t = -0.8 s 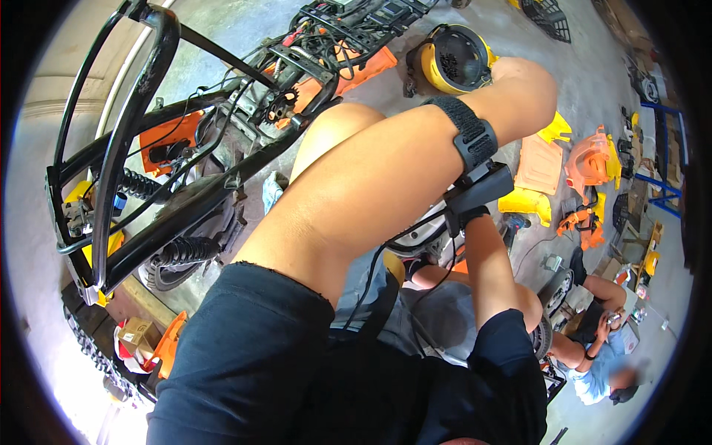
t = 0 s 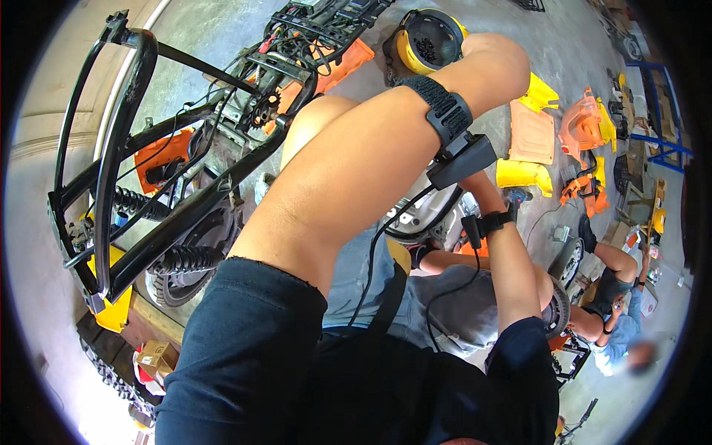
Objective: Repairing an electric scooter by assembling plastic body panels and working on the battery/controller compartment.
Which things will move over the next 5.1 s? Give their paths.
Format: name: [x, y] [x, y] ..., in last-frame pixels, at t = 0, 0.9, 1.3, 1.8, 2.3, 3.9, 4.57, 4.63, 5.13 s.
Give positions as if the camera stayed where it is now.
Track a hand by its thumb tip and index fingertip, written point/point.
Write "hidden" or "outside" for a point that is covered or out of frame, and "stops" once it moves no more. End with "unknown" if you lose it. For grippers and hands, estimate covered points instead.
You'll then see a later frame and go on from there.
red-handled screwdriver: hidden hidden hidden hidden [489, 191] hidden [465, 234] stops
left hand: [506, 79]/[504, 76] [502, 82]/[502, 80] [502, 85]/[502, 83] [501, 82]/[501, 79] [503, 76]/[501, 74] [497, 72]/[489, 72] [496, 65]/[492, 66] [496, 66]/[492, 68] [500, 63]/[496, 63]
right hand: [448, 162]/[447, 157] [454, 161]/[451, 158] [446, 154]/[444, 148] [439, 157]/[433, 159] [510, 177]/[497, 177] [470, 220]/[474, 225] [400, 195]/[399, 175] stops

